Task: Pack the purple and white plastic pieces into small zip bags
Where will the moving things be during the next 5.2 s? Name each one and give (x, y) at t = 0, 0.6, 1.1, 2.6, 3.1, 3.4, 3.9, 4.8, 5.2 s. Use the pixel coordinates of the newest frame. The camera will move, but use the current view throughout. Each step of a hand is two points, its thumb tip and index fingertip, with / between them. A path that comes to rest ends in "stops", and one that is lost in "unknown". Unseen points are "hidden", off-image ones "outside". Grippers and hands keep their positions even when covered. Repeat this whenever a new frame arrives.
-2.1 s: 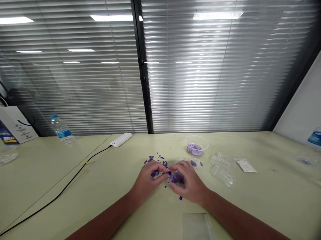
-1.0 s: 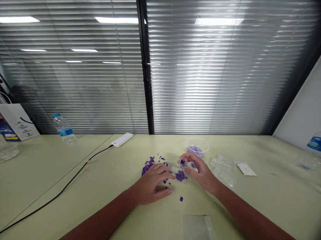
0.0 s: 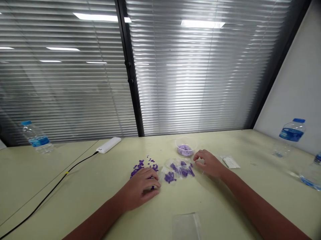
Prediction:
small zip bag: hidden hidden (206, 164) (168, 173) (160, 181) (161, 180) (162, 180) (162, 178) (177, 162)
pile of purple plastic pieces: (143, 168) (150, 171) (151, 171) (140, 175) stops
left hand: (157, 190)/(160, 190) (152, 179)/(157, 169) (156, 175)/(158, 165) (144, 183)/(145, 168) (141, 173)/(142, 172) (144, 166)/(144, 165) (155, 175)/(154, 173) (149, 171)/(151, 171) (171, 225)/(180, 197)
right hand: (198, 162)/(195, 162) (202, 168)/(208, 165) (206, 176)/(208, 167) (166, 178)/(166, 168) (159, 189)/(157, 178) (159, 188)/(157, 176) (157, 189)/(157, 178) (160, 184)/(159, 173) (174, 164)/(176, 156)

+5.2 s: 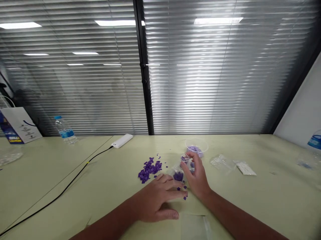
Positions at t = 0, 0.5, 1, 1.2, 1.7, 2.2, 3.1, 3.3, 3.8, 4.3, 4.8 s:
small zip bag: (187, 162) (184, 164) (183, 164) (183, 164) (183, 165) (182, 166) (174, 177) (176, 174) (194, 156) (204, 163) (205, 167)
left hand: (180, 222)/(190, 196) (179, 227)/(188, 206) (175, 212)/(180, 202) (171, 210)/(176, 201) (148, 179)/(155, 160) (148, 167)/(149, 168) (161, 170)/(162, 169) (156, 165)/(153, 169) (168, 193)/(172, 183) (163, 191)/(165, 178) (163, 187)/(168, 186)
right hand: (184, 163)/(186, 156) (182, 164)/(183, 158) (181, 165)/(182, 158) (180, 165)/(182, 159) (179, 166)/(181, 160) (179, 167)/(180, 161) (170, 182)/(170, 171) (172, 177)/(172, 168) (191, 157)/(192, 152) (205, 167)/(202, 158) (219, 156)/(222, 157)

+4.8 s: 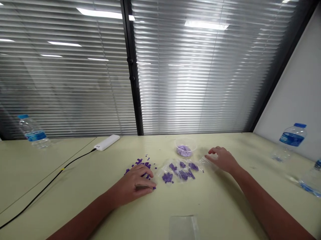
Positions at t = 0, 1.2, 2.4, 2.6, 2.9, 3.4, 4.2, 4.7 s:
pile of purple plastic pieces: (141, 169) (141, 171) (138, 174) (137, 174) (137, 174) (137, 175) (138, 173) (132, 176)
left hand: (152, 190)/(156, 189) (144, 174)/(143, 169) (130, 180)/(140, 170) (132, 178)/(139, 170) (134, 184)/(139, 169) (137, 178)/(137, 171) (137, 171)/(135, 173) (136, 161)/(133, 166)
right hand: (207, 155)/(210, 156) (207, 163)/(209, 160) (204, 164)/(206, 160) (205, 163)/(207, 160) (204, 164)/(207, 159) (204, 164)/(207, 159) (204, 165)/(205, 158) (201, 156)/(203, 153)

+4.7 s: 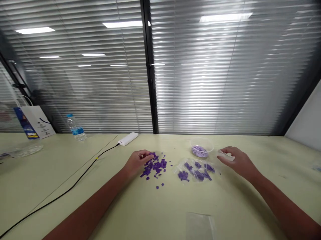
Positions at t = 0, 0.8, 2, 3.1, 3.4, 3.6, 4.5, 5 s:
small zip bag: (226, 156) (163, 173) (168, 172) (175, 162) (194, 150) (206, 152) (221, 160) (221, 160)
pile of purple plastic pieces: (155, 167) (155, 167) (155, 167) (155, 167) (155, 167) (155, 167) (155, 167) (163, 167)
left hand: (154, 156)/(151, 160) (163, 161)/(161, 164) (160, 162)/(162, 164) (163, 170)/(165, 169) (173, 191)/(179, 188) (170, 185)/(173, 187) (173, 185)/(173, 187) (166, 178)/(167, 174)
right hand: (218, 156)/(220, 154) (160, 178)/(163, 172) (165, 176)/(166, 167) (174, 159)/(173, 156) (190, 146)/(190, 144) (204, 151)/(206, 146) (229, 156)/(223, 153) (222, 156)/(226, 153)

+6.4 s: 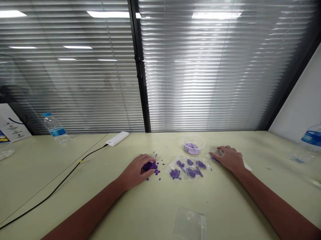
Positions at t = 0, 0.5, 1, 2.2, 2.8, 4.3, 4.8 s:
small zip bag: hidden hidden (226, 146) (163, 178) (164, 172) stops
left hand: (154, 170)/(156, 162) (153, 170)/(151, 160) (140, 165)/(147, 160) (162, 185)/(170, 180) (149, 168)/(153, 162) (147, 169)/(151, 163) (146, 171)/(147, 169)
right hand: (212, 152)/(218, 150) (217, 145)/(221, 143) (225, 142)/(224, 140) (159, 185)/(159, 175) (162, 177)/(163, 179) (161, 179)/(163, 180) (161, 180)/(163, 181)

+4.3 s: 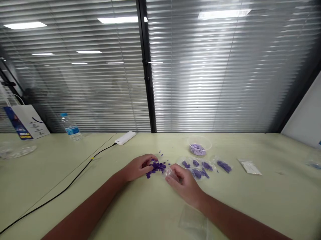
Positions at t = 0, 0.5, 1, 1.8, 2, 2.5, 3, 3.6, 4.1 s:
small zip bag: (169, 172) (169, 172) (170, 173) (170, 172) (170, 173) (168, 171) (172, 173) (220, 155) (237, 159)
left hand: (153, 167)/(157, 161) (152, 170)/(153, 167) (154, 165)/(148, 168) (167, 170)/(166, 169) (166, 171)/(167, 169) (157, 156)/(159, 160) (163, 174)/(168, 170) (158, 164)/(159, 157) (128, 144)/(124, 138)
right hand: (167, 178)/(169, 178) (167, 178)/(169, 179) (167, 178)/(169, 179) (167, 177)/(164, 172) (167, 177)/(164, 171) (168, 177)/(165, 169) (168, 176)/(169, 173) (214, 155)/(216, 149) (231, 156)/(232, 152)

